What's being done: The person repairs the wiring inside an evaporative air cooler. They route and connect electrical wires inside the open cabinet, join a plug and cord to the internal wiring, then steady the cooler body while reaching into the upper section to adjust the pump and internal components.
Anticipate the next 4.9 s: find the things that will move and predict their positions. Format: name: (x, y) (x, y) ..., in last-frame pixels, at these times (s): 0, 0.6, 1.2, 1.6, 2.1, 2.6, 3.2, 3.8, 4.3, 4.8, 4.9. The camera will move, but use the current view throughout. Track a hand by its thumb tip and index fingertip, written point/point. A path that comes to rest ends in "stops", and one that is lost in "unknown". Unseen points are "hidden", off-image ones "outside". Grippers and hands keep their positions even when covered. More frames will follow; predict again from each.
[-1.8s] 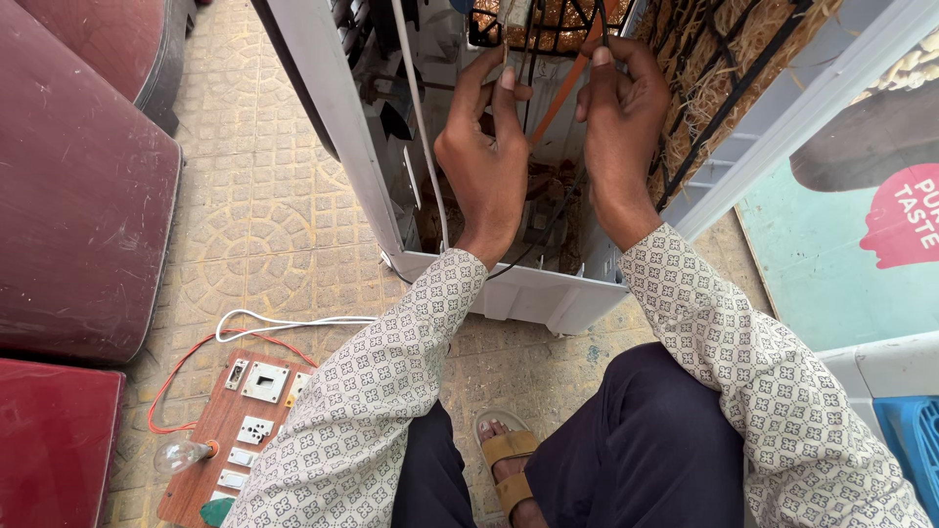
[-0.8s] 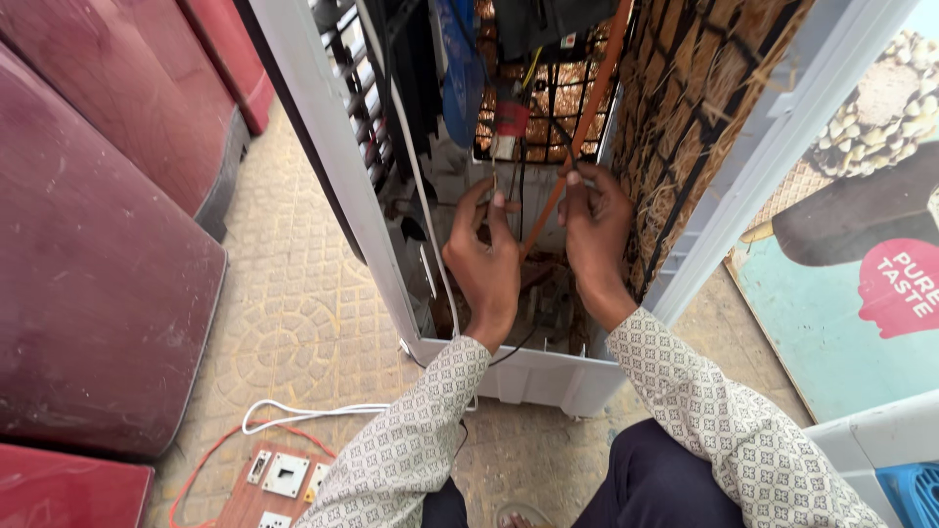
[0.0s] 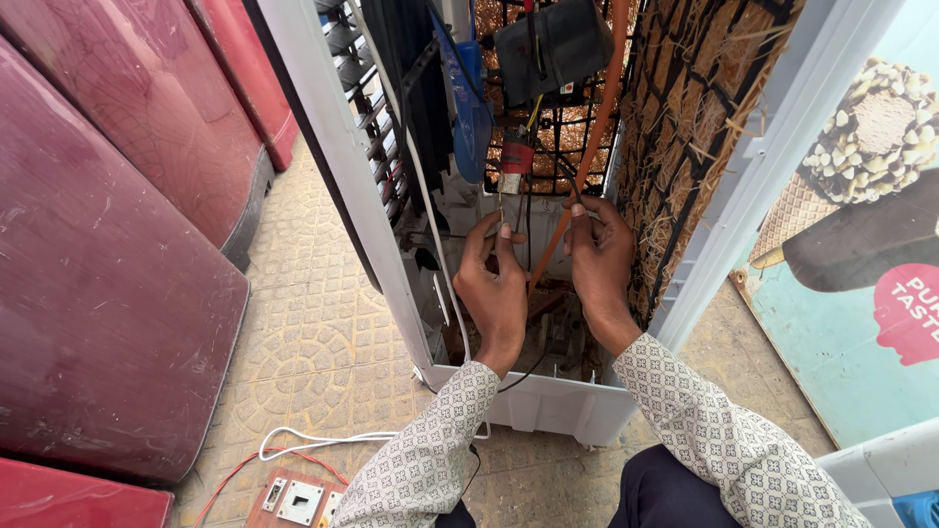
yellowish test lead with clip: (502, 210) (499, 210) (498, 210) (499, 209) (499, 209) (500, 208) (499, 208) (501, 212) (478, 219) (435, 219) (430, 219)
black test lead with clip: (574, 188) (573, 188) (573, 189) (574, 190) (575, 187) (576, 187) (577, 187) (578, 189) (584, 193) (516, 207) (511, 208)
left hand: (505, 230)/(500, 213) (504, 230)/(501, 210) (502, 230)/(500, 211) (504, 228)/(501, 210) (503, 229)/(501, 211) (503, 228)/(500, 210) (503, 227)/(500, 209) (505, 231)/(504, 217) (496, 251)/(492, 246) (467, 253)/(458, 248) (465, 253)/(453, 248)
right hand: (575, 206)/(563, 206) (573, 206)/(562, 207) (575, 206)/(563, 207) (575, 206)/(563, 206) (578, 205)/(566, 206) (577, 206)/(566, 206) (577, 204)/(565, 204) (578, 205)/(566, 207) (579, 218)/(573, 219) (491, 255)/(495, 252) (486, 260)/(487, 257)

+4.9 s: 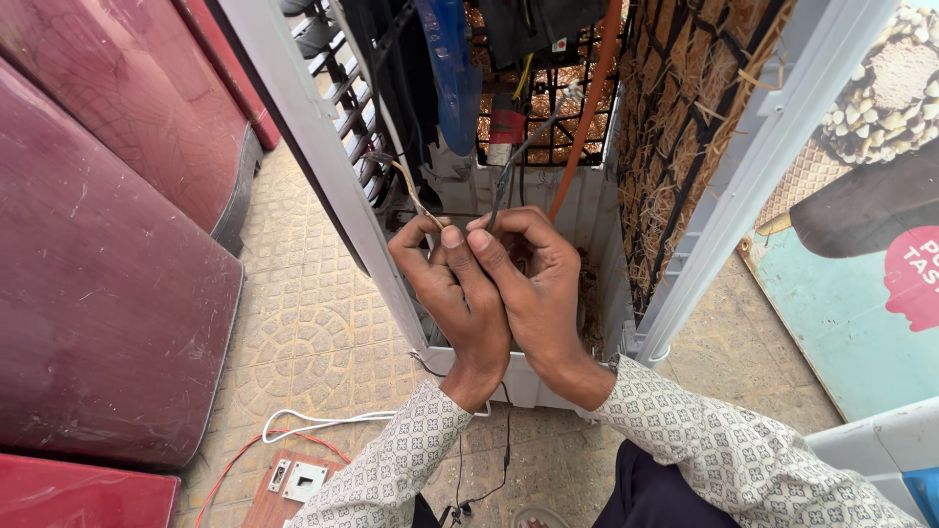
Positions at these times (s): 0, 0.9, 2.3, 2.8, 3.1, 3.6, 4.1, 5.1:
yellowish test lead with clip: (415, 197) (244, 240) (79, 338) (99, 325) (127, 309) (144, 301) (157, 294) (162, 286)
black test lead with clip: (502, 182) (341, 219) (197, 279) (217, 271) (240, 260) (254, 254) (266, 249) (266, 243)
left hand: (453, 232)/(441, 228) (298, 275)/(283, 275) (161, 343)/(156, 352) (175, 333)/(171, 347) (203, 327)/(190, 335) (215, 319)/(205, 327) (227, 315)/(211, 320) (228, 309)/(215, 313)
right hand: (476, 239)/(478, 235) (485, 271)/(471, 300) (534, 7)/outside outside outside outside outside outside

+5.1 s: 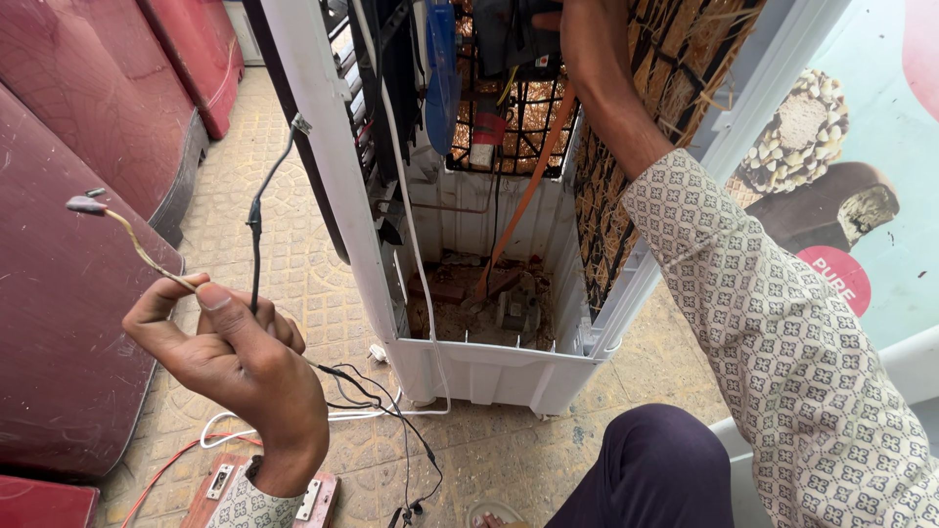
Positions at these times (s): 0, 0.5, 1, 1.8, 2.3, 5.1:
yellowish test lead with clip: (142, 254) (149, 252) (166, 246) (159, 243) (192, 240) (225, 231)
black test lead with clip: (255, 219) (264, 216) (274, 212) (268, 214) (293, 213) (316, 211)
left hand: (213, 282)/(196, 286) (218, 280)/(207, 288) (227, 273)/(217, 282) (226, 274)/(211, 277) (251, 273)/(234, 276) (277, 267)/(270, 266)

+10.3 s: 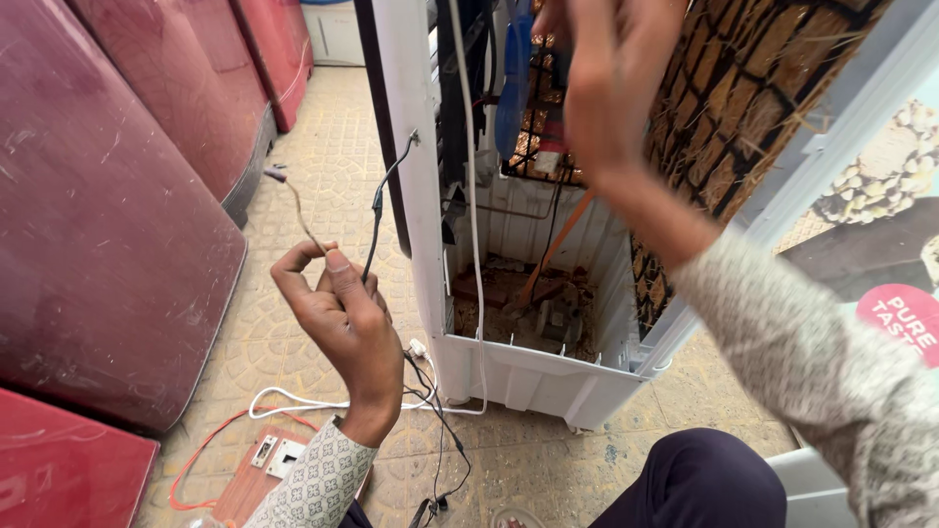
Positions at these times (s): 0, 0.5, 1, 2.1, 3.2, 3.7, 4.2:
yellowish test lead with clip: (301, 217) (292, 219) (275, 223) (282, 221) (227, 228) (215, 233) (326, 283)
black test lead with clip: (377, 202) (368, 202) (356, 204) (363, 207) (320, 200) (309, 202) (436, 271)
cable with red and black wire ends: hidden hidden hidden (459, 157) (422, 158) stops
left hand: (339, 250)/(332, 253) (332, 251)/(322, 253) (316, 255)/(306, 256) (327, 256)/(316, 257) (285, 263)/(273, 260) (269, 268)/(260, 264) (369, 323)/(345, 317)
right hand: outside (498, 76)/(493, 61) (495, 91)/(481, 68) (492, 103)/(476, 125) (433, 144)/(441, 146) (451, 143)/(468, 163) (432, 326)/(414, 306)

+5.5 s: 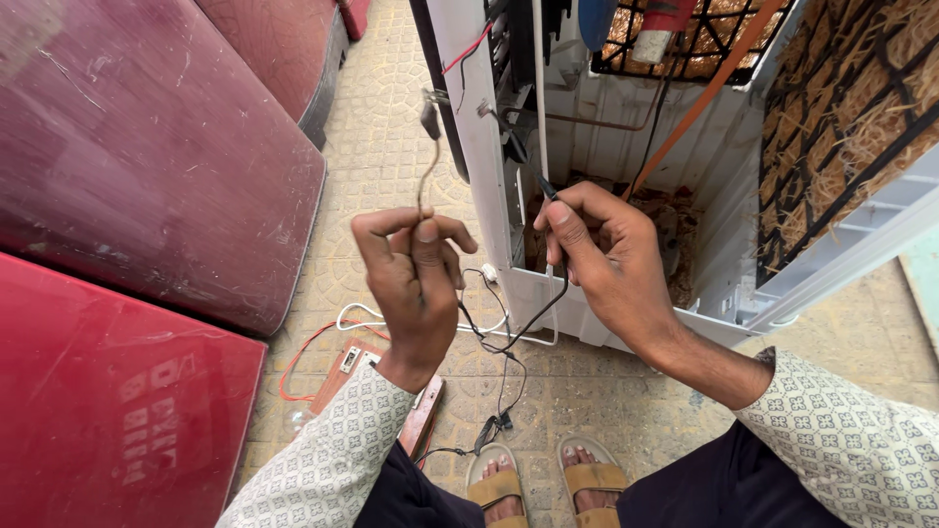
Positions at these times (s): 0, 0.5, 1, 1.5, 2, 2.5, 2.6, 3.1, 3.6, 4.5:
yellowish test lead with clip: (425, 176) (400, 160) (416, 149) (413, 147) (420, 160) (439, 159) (443, 157) (442, 162) (434, 152) (420, 145)
black test lead with clip: (537, 176) (524, 187) (520, 189) (517, 189) (536, 152) (536, 134) (536, 133) (536, 132) (532, 133) (526, 133)
left hand: (425, 218)/(417, 217) (418, 202)/(414, 203) (430, 197)/(425, 198) (428, 195)/(423, 199) (429, 207)/(424, 209) (445, 205)/(432, 207) (449, 200)/(432, 204) (448, 203)/(429, 205) (444, 193)/(428, 196) (438, 186)/(420, 190)
right hand: (552, 212)/(540, 233) (541, 220)/(530, 238) (537, 220)/(527, 237) (542, 210)/(535, 192) (564, 168)/(560, 151) (560, 154)/(561, 135) (560, 153)/(561, 134) (559, 152)/(560, 133) (555, 156)/(556, 136) (552, 158)/(552, 135)

